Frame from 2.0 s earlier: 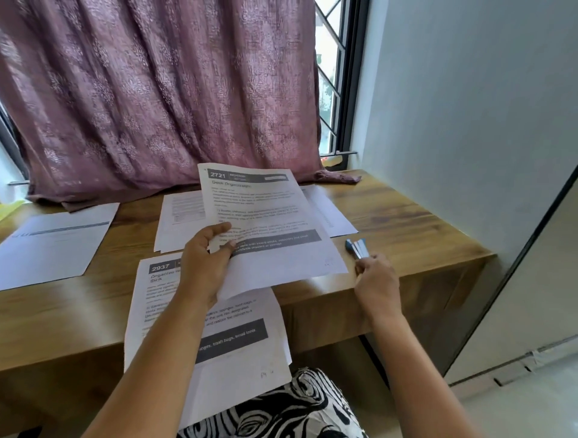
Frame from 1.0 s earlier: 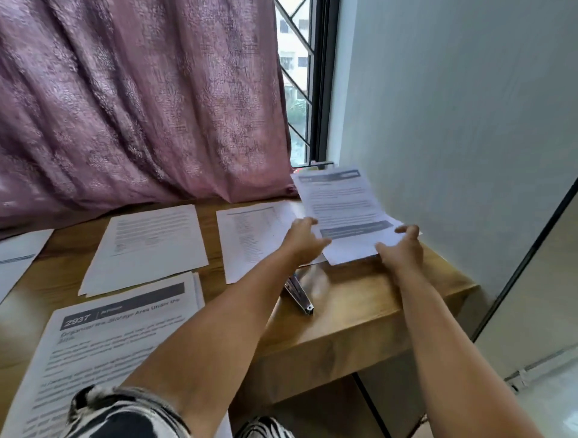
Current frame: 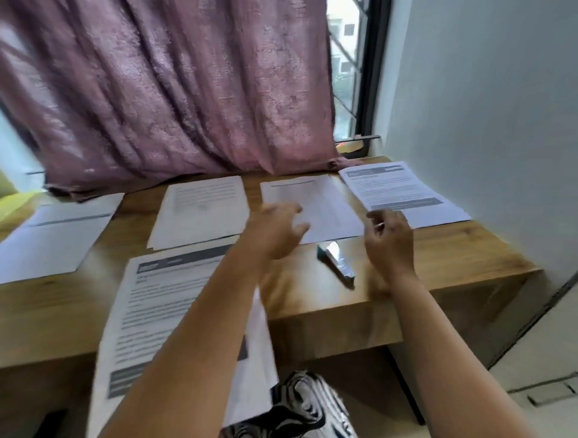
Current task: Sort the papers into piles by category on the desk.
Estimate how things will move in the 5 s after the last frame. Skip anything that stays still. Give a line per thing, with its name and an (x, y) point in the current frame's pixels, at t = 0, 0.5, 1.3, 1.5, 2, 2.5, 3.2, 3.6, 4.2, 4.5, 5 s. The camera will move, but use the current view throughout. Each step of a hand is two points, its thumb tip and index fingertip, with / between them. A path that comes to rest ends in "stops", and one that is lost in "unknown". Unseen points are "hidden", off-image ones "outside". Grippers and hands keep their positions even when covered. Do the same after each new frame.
sheet with dark header 2937: (176, 325) (185, 337) (272, 197) (306, 194) (400, 181) (392, 196) stops
sheet with printed table: hidden hidden (146, 381) (146, 381) (146, 381) (146, 381) (151, 363) (148, 362) (160, 354) (164, 342) (168, 311)
left hand: (308, 221)/(301, 204) (134, 331)/(102, 326) (214, 248)/(194, 229) (264, 226)/(262, 216) (370, 197)/(363, 188) (366, 201)/(352, 194) (146, 303)/(103, 283) (144, 327)/(114, 312) (148, 321)/(113, 309) (151, 316)/(116, 310) (144, 301)/(114, 292)
right hand: (369, 223)/(366, 217) (230, 301)/(249, 284) (316, 188)/(313, 193) (354, 199)/(363, 205) (417, 222)/(475, 221) (416, 211)/(438, 209) (224, 285)/(245, 280) (224, 301)/(248, 291) (236, 290)/(247, 283) (236, 273)/(242, 269) (242, 260)/(240, 246)

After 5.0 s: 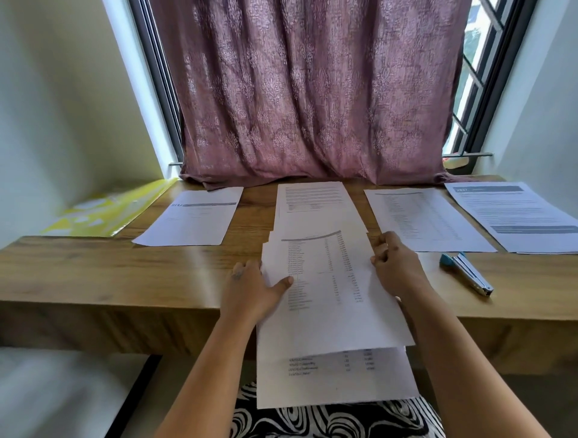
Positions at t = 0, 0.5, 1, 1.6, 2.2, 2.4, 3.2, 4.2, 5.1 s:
sheet with printed table: (330, 284) (313, 253) (288, 247) (382, 212) (443, 210) (441, 230) (441, 230) (441, 230) hidden
sheet with long printed table: (339, 376) (339, 376) (339, 376) (339, 376) (339, 376) (339, 376) (326, 307) (410, 187) (417, 220)
two-column text sheet: hidden hidden hidden hidden hidden hidden hidden (335, 315) (319, 312)
left hand: (292, 275)/(263, 264) (275, 262)/(250, 239) (257, 257)/(245, 240) (333, 230)/(320, 209) (368, 230)/(356, 209) (313, 249)/(302, 237) (266, 269)/(263, 273) (385, 205)/(374, 196) (290, 265)/(270, 255)
right hand: (376, 254)/(373, 242) (372, 240)/(359, 237) (332, 250)/(341, 232) (393, 245)/(400, 224) (448, 225)/(459, 215) (424, 221)/(436, 220) (350, 281)/(373, 262) (453, 208)/(456, 200) (363, 266)/(377, 262)

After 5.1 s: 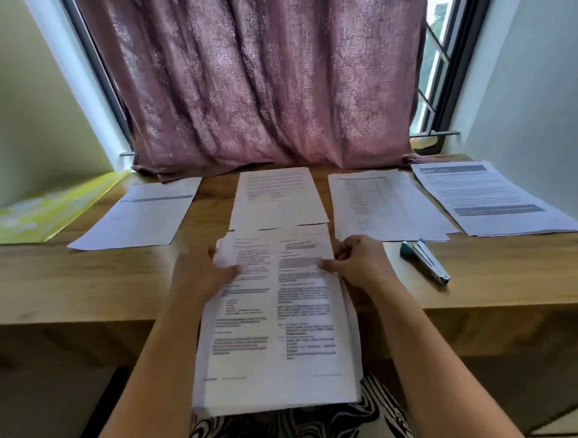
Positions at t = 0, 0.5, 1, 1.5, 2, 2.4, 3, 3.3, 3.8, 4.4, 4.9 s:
two-column text sheet: (276, 312) (284, 303) (278, 253) (233, 192) (227, 169) (205, 174) (146, 191) (100, 200) (77, 208) (68, 206) (78, 211)
sheet with thin gray stripe: (143, 214) (143, 214) (143, 214) (142, 212) (162, 208) (186, 215) (173, 209) stops
left hand: (241, 265)/(220, 254) (248, 267)/(220, 260) (228, 250)/(208, 248) (138, 209)/(129, 219) (155, 216)/(122, 215) (181, 214)/(151, 210) (40, 213)/(51, 225) (24, 218)/outside (79, 229)/(79, 236) (81, 226)/(66, 212) (193, 274)/(188, 271)
right hand: (319, 261)/(334, 255) (326, 250)/(331, 244) (323, 198)/(324, 198) (258, 201)/(262, 195) (245, 188)/(244, 180) (230, 188)/(231, 183) (177, 190)/(172, 184) (131, 201)/(141, 197) (101, 212)/(120, 197) (94, 207)/(116, 205) (311, 243)/(315, 237)

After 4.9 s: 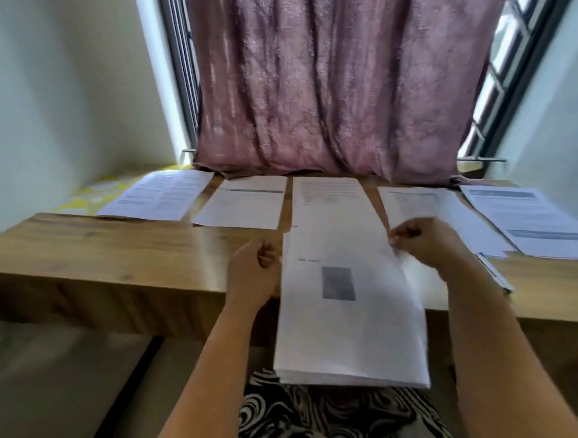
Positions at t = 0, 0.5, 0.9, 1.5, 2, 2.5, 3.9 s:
offer letter sheet with gray square: (348, 294) (351, 299) (351, 300) (353, 297) (355, 279) (355, 268) (347, 243)
left hand: (277, 258)/(274, 255) (316, 282)/(289, 273) (317, 283)/(289, 273) (316, 282)/(287, 271) (310, 276)/(286, 268) (314, 264)/(274, 248) (309, 261)/(289, 224)
right hand: (386, 242)/(389, 238) (387, 278)/(405, 281) (386, 276)/(405, 271) (402, 265)/(407, 262) (399, 245)/(399, 243) (398, 240)/(397, 243) (374, 268)/(384, 255)

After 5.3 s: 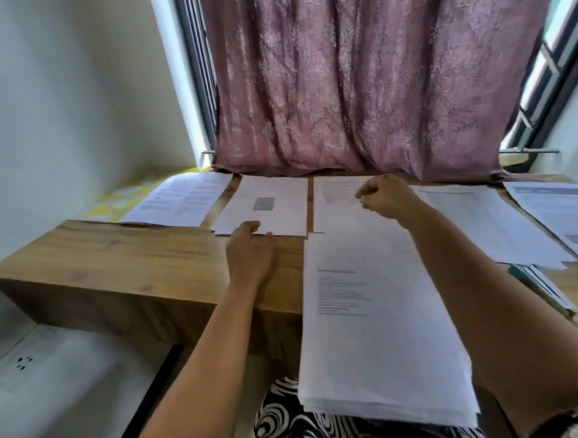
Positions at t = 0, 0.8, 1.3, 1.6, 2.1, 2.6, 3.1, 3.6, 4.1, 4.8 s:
offer letter sheet with gray square: (265, 206) (279, 212) (279, 212) (279, 212) hidden hidden hidden hidden hidden hidden
internship details sheet: (375, 316) (376, 309) (377, 302) (350, 222) (264, 206) (265, 208) (265, 208) (265, 208) (265, 208) hidden
technology deployment sheet: hidden hidden hidden (397, 349) (397, 349) (397, 349) (408, 325) (414, 322) (417, 316) (277, 206)
left hand: (268, 232)/(259, 219) (350, 284)/(315, 245) (349, 281)/(318, 244) (311, 270)/(297, 251) (243, 226)/(219, 218) (327, 243)/(313, 224) (349, 269)/(324, 243) (353, 271)/(317, 230) (323, 252)/(293, 224) (249, 235)/(224, 219)
right hand: (364, 199)/(356, 201) (414, 278)/(422, 252) (419, 271)/(440, 253) (392, 187)/(406, 185) (287, 233)/(293, 225) (436, 213)/(432, 209) (400, 271)/(403, 250) (416, 273)/(443, 221) (436, 258)/(457, 222) (324, 224)/(328, 200)

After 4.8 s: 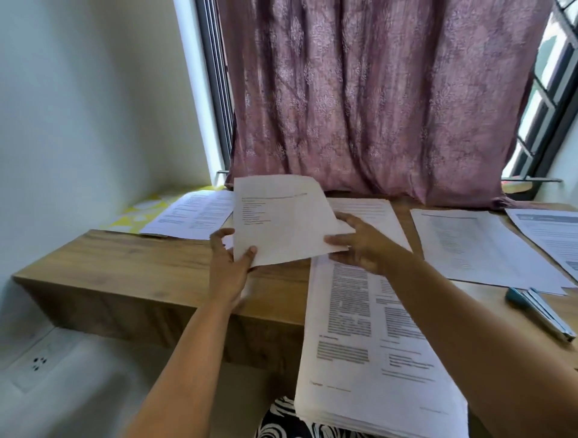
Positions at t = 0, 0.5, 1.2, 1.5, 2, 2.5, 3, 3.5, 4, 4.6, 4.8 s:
technology deployment sheet: (282, 219) (265, 224) stops
two-column text sheet: (375, 334) (375, 334) (375, 334) (377, 292) (219, 209) (191, 208) (183, 209) (183, 209) (193, 215) stops
sheet with paragraphs and small table: hidden hidden hidden hidden (326, 260) (326, 260) (326, 260) (326, 260) (370, 333) (381, 332) (385, 323)
left hand: (256, 247)/(233, 231) (253, 241)/(235, 234) (359, 282)/(347, 264) (343, 258)/(298, 228) (205, 243)/(177, 229) (172, 239)/(161, 225) (172, 240)/(170, 226) (180, 238)/(174, 218) (324, 281)/(318, 264) (345, 304)/(330, 277) (345, 301)/(315, 261)
right hand: (325, 240)/(330, 218) (298, 246)/(299, 245) (403, 289)/(409, 269) (403, 245)/(406, 226) (253, 233)/(265, 218) (201, 233)/(199, 227) (202, 227)/(194, 225) (223, 221)/(236, 197) (404, 284)/(405, 265) (408, 293)/(406, 269) (413, 280)/(425, 250)

